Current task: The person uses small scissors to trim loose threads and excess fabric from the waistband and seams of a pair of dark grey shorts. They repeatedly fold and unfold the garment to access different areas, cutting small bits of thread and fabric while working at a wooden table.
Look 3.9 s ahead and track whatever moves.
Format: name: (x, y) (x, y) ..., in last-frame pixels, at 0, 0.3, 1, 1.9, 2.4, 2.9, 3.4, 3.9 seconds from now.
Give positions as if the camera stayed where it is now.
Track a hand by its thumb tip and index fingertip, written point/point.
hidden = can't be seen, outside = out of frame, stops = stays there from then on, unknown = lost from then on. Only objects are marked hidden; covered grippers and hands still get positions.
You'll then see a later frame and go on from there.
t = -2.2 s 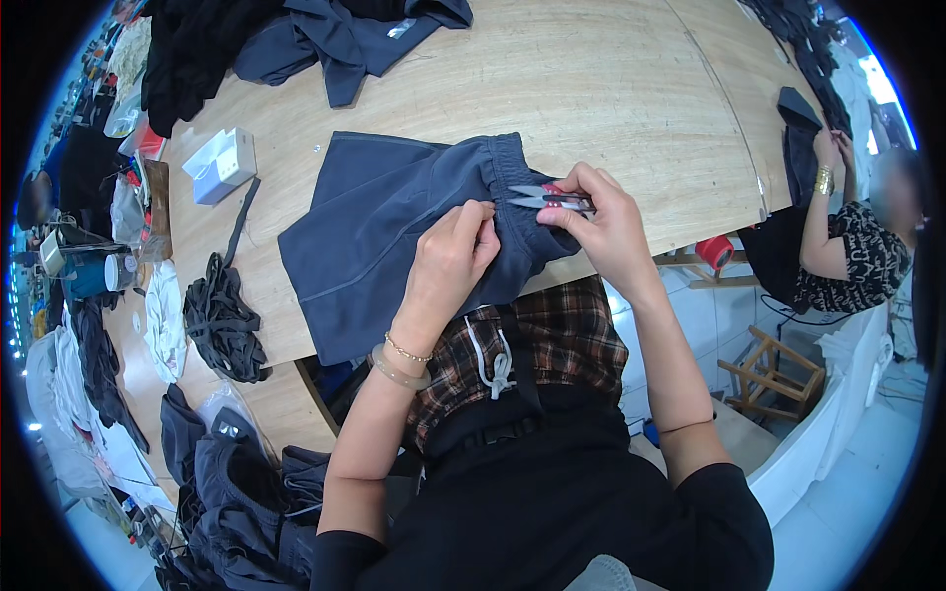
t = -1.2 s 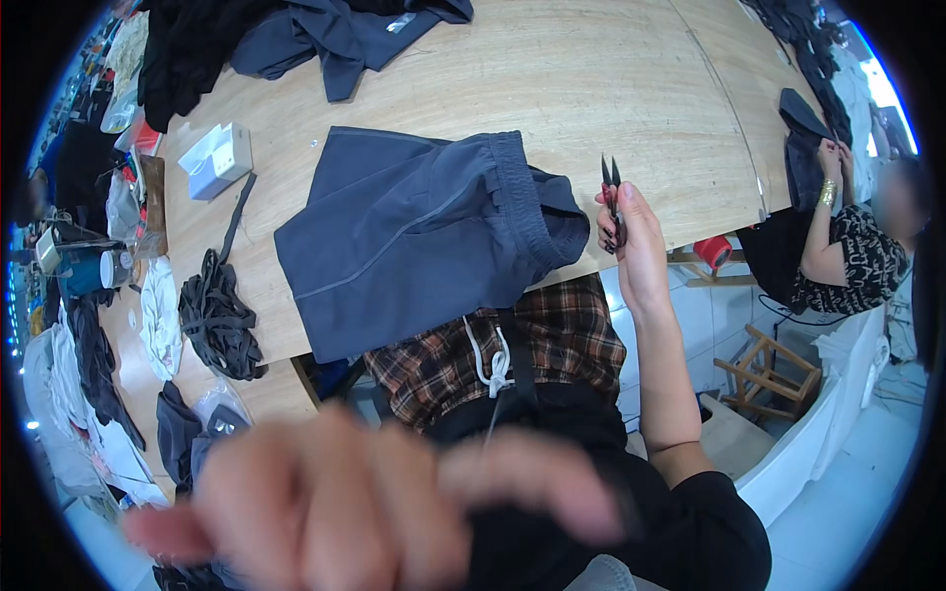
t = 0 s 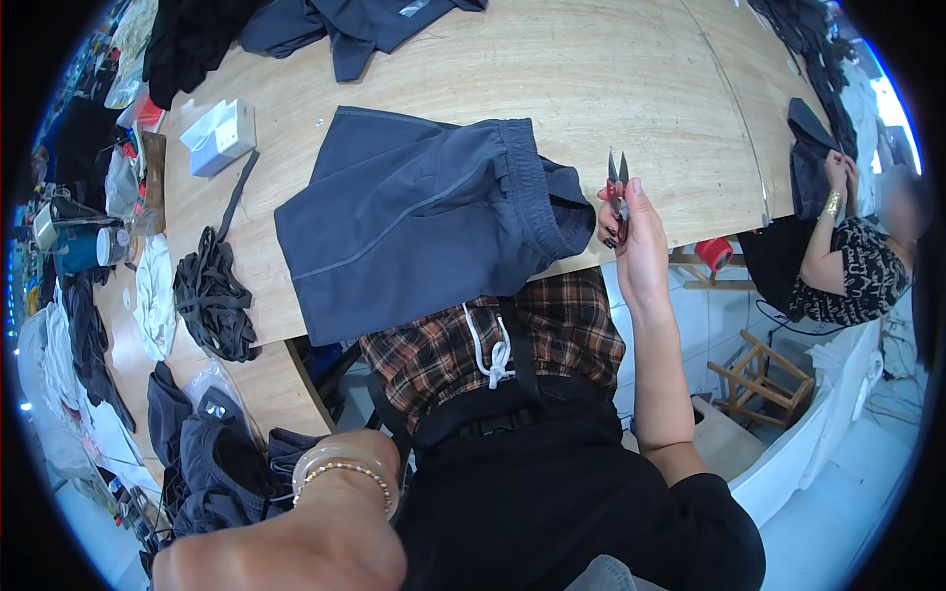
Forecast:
small red-handled thread snips: (618, 191) (619, 191) (539, 256) (539, 254) (540, 253) (541, 249) (603, 205) (570, 204)
right hand: (638, 180)/(602, 194) (641, 181)/(602, 194) (535, 258)/(530, 274) (532, 257)/(528, 276) (534, 253)/(530, 272) (534, 253)/(533, 269) (563, 213)/(567, 214) (540, 216)/(537, 218)

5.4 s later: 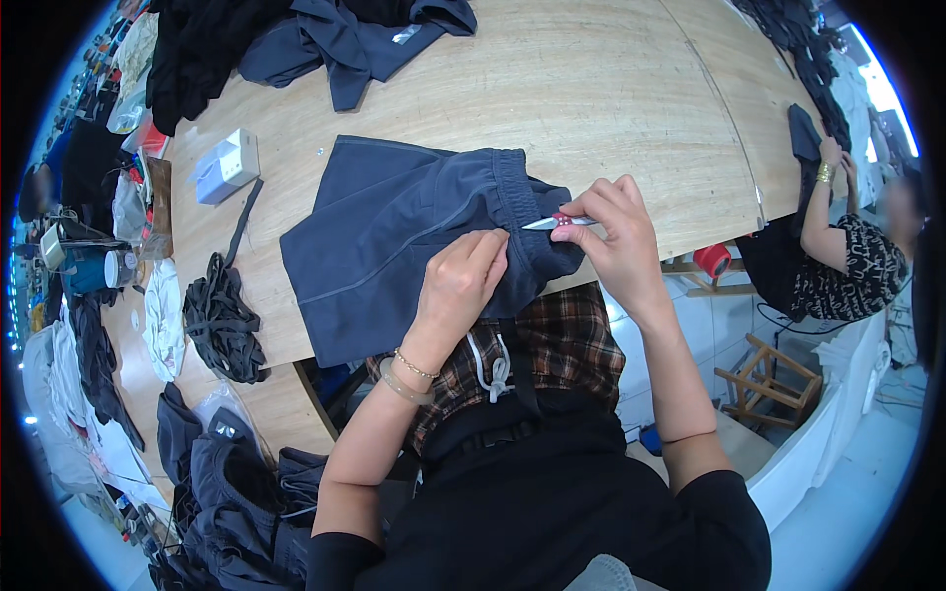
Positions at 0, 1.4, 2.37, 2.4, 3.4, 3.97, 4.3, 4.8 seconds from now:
small red-handled thread snips: (560, 222) (481, 175) (437, 236) (437, 236) (471, 190) (474, 189) (476, 189) (483, 174)
left hand: (501, 248)/(503, 237) (418, 262)/(409, 246) (406, 252)/(403, 246) (406, 252)/(403, 246) (532, 380)/(543, 356) (366, 267)/(351, 246) (328, 292)/(293, 285) (304, 294)/(300, 286)
right hand: (555, 233)/(571, 215) (493, 165)/(471, 171) (435, 246)/(445, 228) (434, 246)/(445, 228) (471, 190)/(470, 191) (478, 188)/(473, 190) (480, 188)/(473, 190) (486, 180)/(480, 172)

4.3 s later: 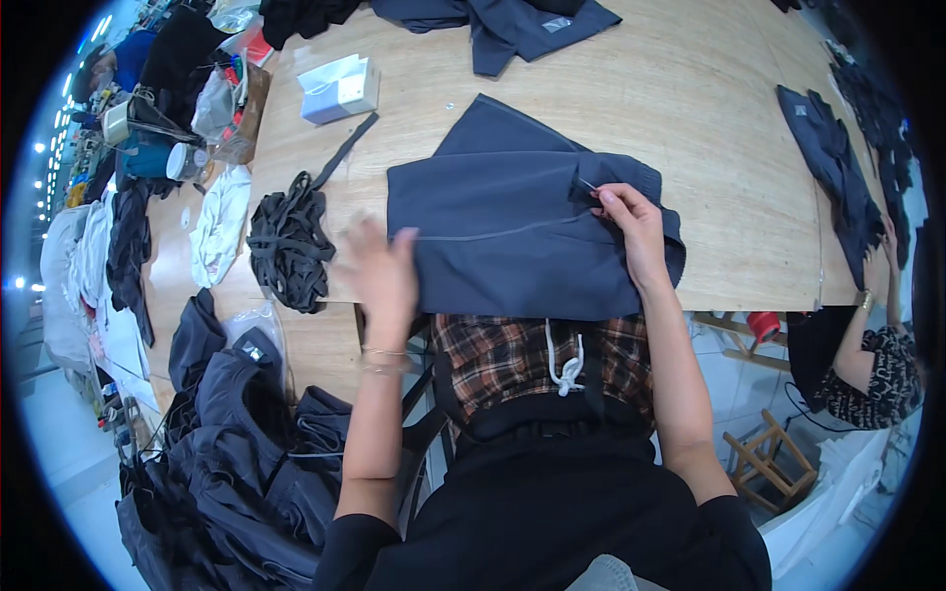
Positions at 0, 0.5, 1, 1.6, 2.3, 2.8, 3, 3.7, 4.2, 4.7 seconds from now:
dark grey shorts: (525, 222) (524, 223) (556, 209) (553, 220) (563, 205) stops
small red-handled thread snips: (597, 192) (612, 181) (617, 159) (621, 323) (619, 255) (617, 259) (614, 258) (685, 220) (591, 264) (591, 273)
left hand: (415, 245)/(379, 227) (395, 240)/(390, 230) (506, 229)/(498, 225) (457, 238)/(462, 203) (515, 254)/(522, 229) (513, 246)/(533, 245) (512, 245)/(531, 243) (521, 245)/(537, 244) (505, 238)/(525, 237) (491, 232)/(515, 227)
right hand: (602, 192)/(593, 191) (615, 187)/(609, 177) (584, 165)/(588, 163) (601, 327)/(592, 315) (574, 264)/(581, 261) (581, 264)/(582, 236) (583, 255)/(582, 238) (646, 221)/(639, 221) (564, 253)/(561, 239) (587, 280)/(593, 295)

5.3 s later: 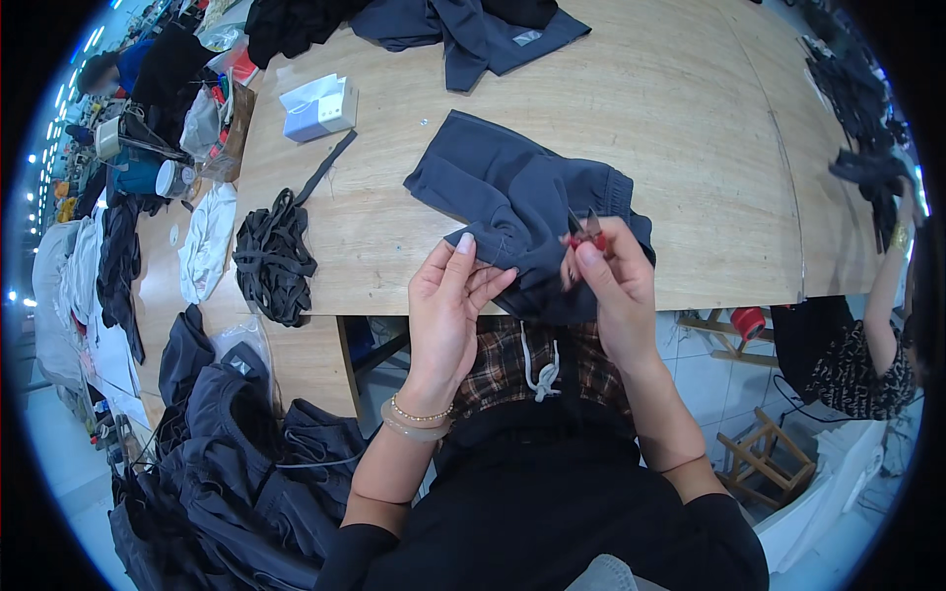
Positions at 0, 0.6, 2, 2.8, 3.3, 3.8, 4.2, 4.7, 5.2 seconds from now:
dark grey shorts: (529, 207) (522, 190) (511, 203) (510, 204) (510, 204) (510, 198) (508, 209) (508, 202) (518, 203)
small red-handled thread snips: (587, 239) (520, 241) (520, 231) (520, 229) (519, 222) (514, 218) (549, 192) (515, 234) (521, 268)
left hand: (463, 239)/(488, 235) (486, 260)/(474, 236) (452, 235)/(459, 240) (468, 242)/(466, 226) (475, 241)/(468, 223) (479, 244)/(486, 229) (464, 237)/(468, 237) (460, 234)/(465, 235) (436, 241)/(441, 239)
right hand: (558, 254)/(557, 245) (496, 237)/(502, 228) (510, 253)/(533, 226) (509, 247)/(521, 229) (513, 234)/(522, 220) (499, 238)/(516, 215) (532, 215)/(555, 193) (503, 254)/(525, 231) (497, 273)/(506, 246)

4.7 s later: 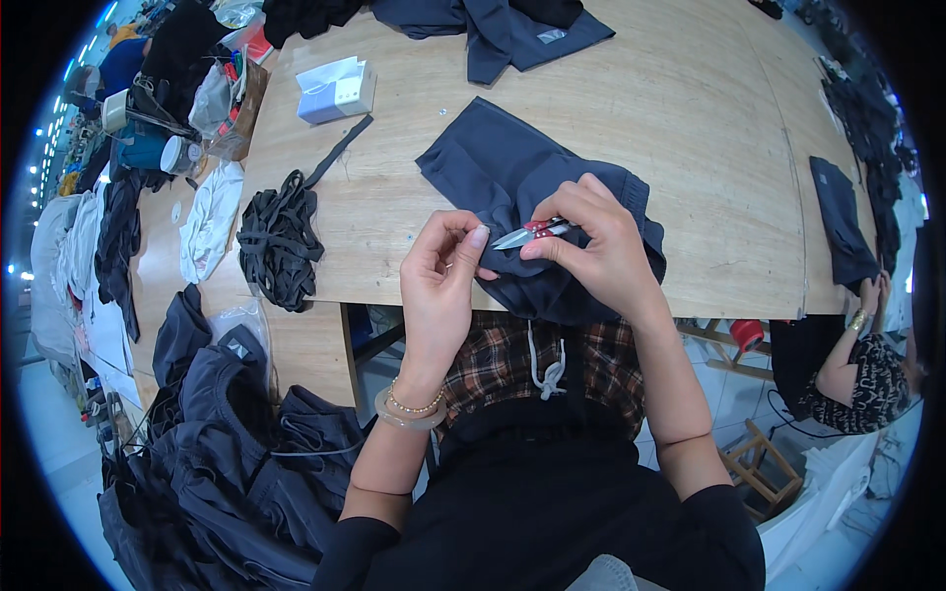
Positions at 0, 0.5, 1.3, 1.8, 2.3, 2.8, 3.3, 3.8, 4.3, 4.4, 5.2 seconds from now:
dark grey shorts: (532, 199) (540, 201) (541, 195) (535, 220) (538, 187) (540, 182) (530, 216) (522, 206) stops
small red-handled thread snips: (537, 232) (538, 266) (546, 238) (538, 175) (531, 257) (503, 223) (542, 186) (529, 225) (516, 237) (516, 237) (529, 235)
left hand: (482, 227)/(486, 229) (454, 233)/(459, 232) (486, 235)/(495, 230) (478, 239)/(493, 241) (461, 228)/(480, 228) (484, 243)/(480, 216) (466, 225)/(475, 235) (473, 230)/(486, 230) (477, 234)/(487, 232) stops
right hand: (524, 251)/(546, 229) (514, 269)/(524, 243) (521, 245)/(531, 220) (506, 183)/(531, 188) (491, 239)/(494, 222) (492, 222)/(495, 209) (528, 204)/(542, 192) (518, 237)/(532, 222) (514, 247)/(522, 238) (515, 248)/(523, 239) (515, 254)/(533, 234)

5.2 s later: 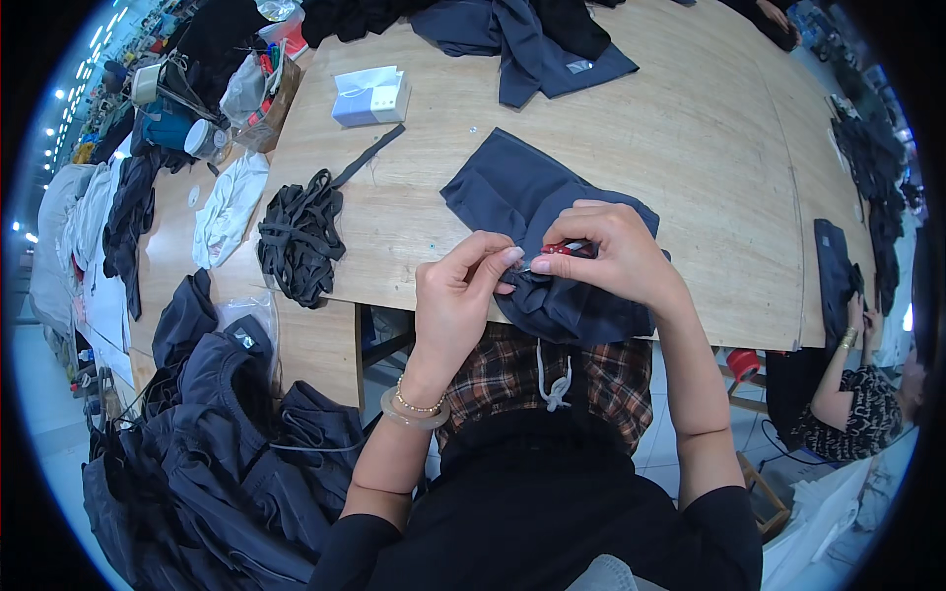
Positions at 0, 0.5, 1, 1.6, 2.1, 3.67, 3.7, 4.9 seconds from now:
small red-handled thread snips: (553, 253) (554, 250) (554, 249) (554, 248) (608, 224) (582, 257) (583, 257) (564, 233)
left hand: (510, 248)/(518, 248) (510, 247)/(516, 248) (506, 246)/(514, 248) (474, 232)/(488, 245) (516, 255)/(500, 241) (519, 258)/(511, 239) (520, 259)/(512, 239) (502, 279)/(513, 285)
right hand: (539, 269)/(556, 252) (539, 266)/(558, 250) (541, 266)/(559, 251) (522, 253)/(523, 242) (599, 236)/(603, 231) (565, 270)/(592, 253) (564, 270)/(591, 253) (530, 240)/(544, 246)

